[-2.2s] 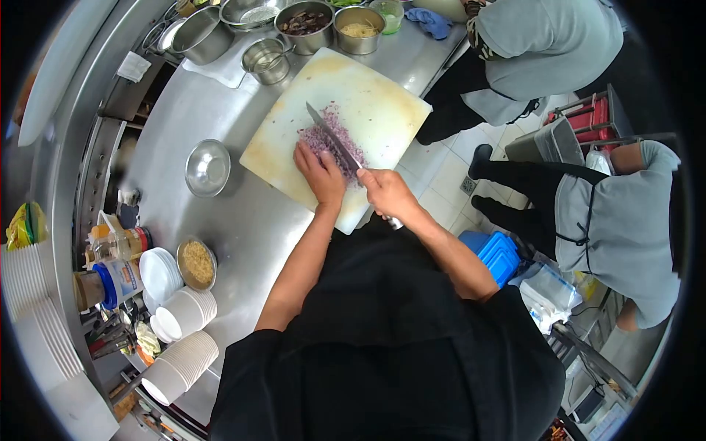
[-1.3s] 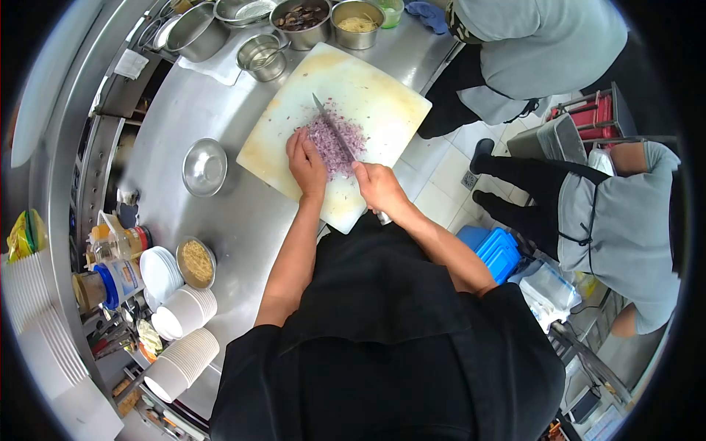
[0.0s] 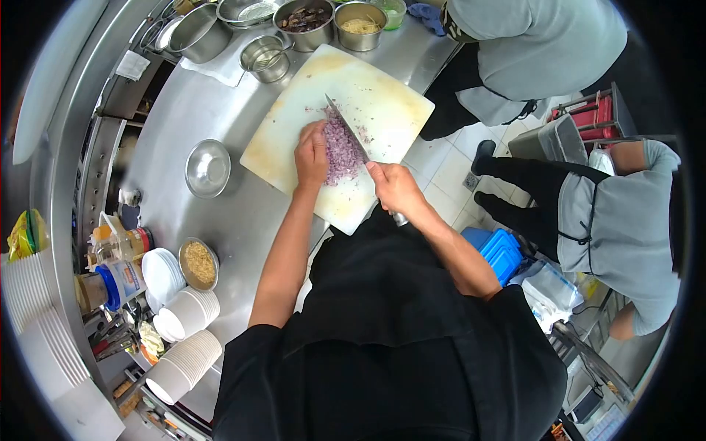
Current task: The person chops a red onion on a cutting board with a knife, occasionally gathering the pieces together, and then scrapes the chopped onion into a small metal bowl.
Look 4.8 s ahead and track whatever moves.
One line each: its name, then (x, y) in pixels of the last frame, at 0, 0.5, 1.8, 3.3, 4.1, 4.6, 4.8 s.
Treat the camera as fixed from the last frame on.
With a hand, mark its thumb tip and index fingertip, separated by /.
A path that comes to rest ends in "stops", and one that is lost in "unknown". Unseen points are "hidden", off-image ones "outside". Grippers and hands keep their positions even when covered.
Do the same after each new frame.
large steel kitchen knife: (356, 144) (334, 151) (349, 134) (332, 152) (355, 136) (343, 149) (334, 154)
left hand: (323, 129)/(331, 123) (306, 142)/(302, 130) (315, 128)/(304, 117) (302, 147)/(296, 134) (316, 129)/(305, 118) (307, 151)/(300, 136) (308, 152)/(298, 137)
right hand: (372, 161)/(371, 176) (349, 175)/(350, 184) (359, 149)/(363, 169) (347, 166)/(351, 182) (366, 157)/(369, 176) (358, 170)/(358, 179) (350, 178)/(353, 186)

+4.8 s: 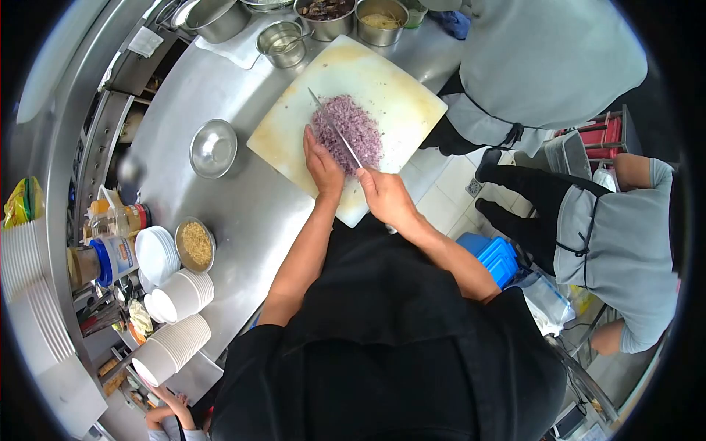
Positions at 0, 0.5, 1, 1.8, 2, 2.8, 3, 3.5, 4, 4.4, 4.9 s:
large steel kitchen knife: (345, 143) (373, 131) (359, 147) (334, 158) (328, 162) (364, 143) (365, 143) (351, 147) (381, 135) (379, 145) (379, 158)
left hand: (318, 139)/(310, 124) (322, 119)/(307, 106) (322, 125)/(327, 116) (307, 147)/(297, 132) (305, 144)/(295, 129) (333, 126)/(321, 113) (326, 132)/(322, 116) (315, 139)/(310, 123) (358, 157)/(346, 129) (367, 150)/(359, 120) (339, 124)/(315, 97)
right hand: (359, 169)/(361, 177) (386, 152)/(385, 178) (375, 166)/(377, 190) (349, 177)/(352, 187) (346, 178)/(351, 192) (377, 162)/(377, 189) (378, 164)/(378, 189) (363, 170)/(373, 194) (400, 143)/(398, 169) (398, 153)/(396, 181) (382, 176)/(394, 172)

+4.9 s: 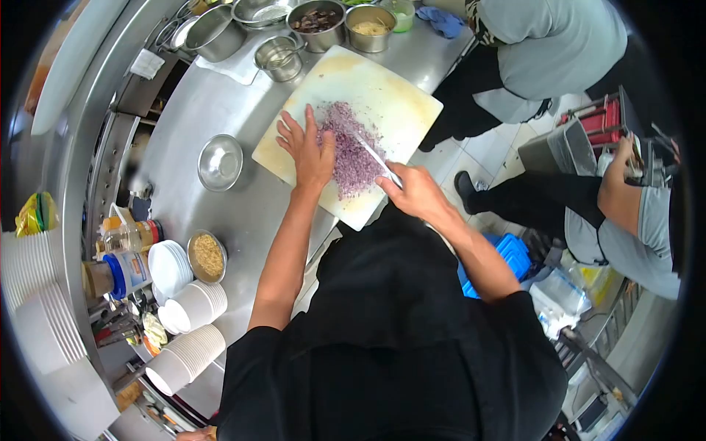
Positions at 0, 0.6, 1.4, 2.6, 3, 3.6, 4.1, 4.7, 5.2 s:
large steel kitchen knife: (377, 159) (398, 151) (351, 171) (437, 121) (398, 107) (351, 81) (386, 119) (426, 118) (369, 165)
small shallow metal bowl: (221, 162) (221, 162) (221, 162) (221, 162) (221, 162) (220, 163) (292, 97) (312, 88) (314, 88)
left hand: (336, 130)/(313, 106) (368, 164)/(363, 120) (292, 113)/(327, 108) (314, 145)/(306, 132) (323, 152)/(309, 137) (219, 173)/(221, 183) (279, 113)/(275, 116) (294, 110)/(297, 111) (270, 121)/(279, 119)
right hand: (381, 176)/(393, 172) (426, 168)/(424, 159) (381, 182)/(391, 195) (451, 153)/(454, 143) (411, 129)/(415, 126) (369, 92)/(369, 90) (422, 135)/(416, 122) (439, 147)/(440, 146) (399, 184)/(405, 184)

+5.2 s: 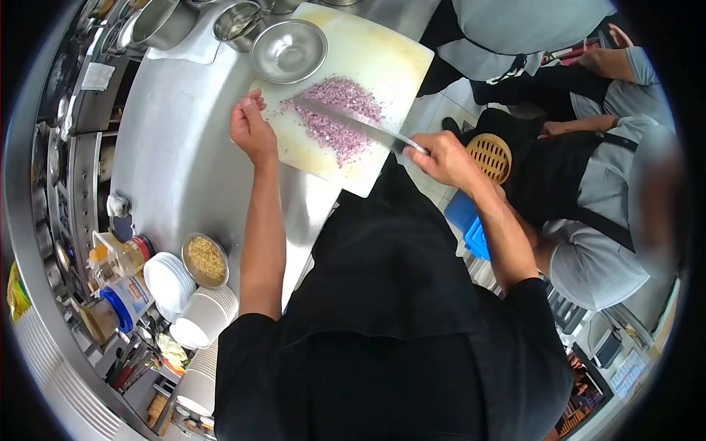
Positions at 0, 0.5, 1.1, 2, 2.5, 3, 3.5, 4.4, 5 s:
large steel kitchen knife: (372, 127) (362, 110) (420, 148) (354, 110) (413, 99) (364, 154) (390, 110) (371, 81) (397, 99)
chopped red onion: (340, 116) (340, 105) (344, 108) (298, 46) (294, 52) stops
left hand: (247, 96)/(256, 92) (254, 121)/(253, 112) (353, 113)/(312, 96) (309, 34)/(290, 30) (318, 86)/(307, 76) (341, 97)/(332, 90) (296, 18)/(292, 16) (367, 120)/(363, 84) (363, 101)/(354, 68)
right hand: (410, 145)/(415, 143) (405, 116)/(405, 111) (434, 169)/(430, 180) (360, 114)/(372, 132) (431, 114)/(427, 128) (377, 165)/(381, 180) (405, 137)/(411, 155) (380, 117)/(377, 120) (406, 121)/(405, 139)

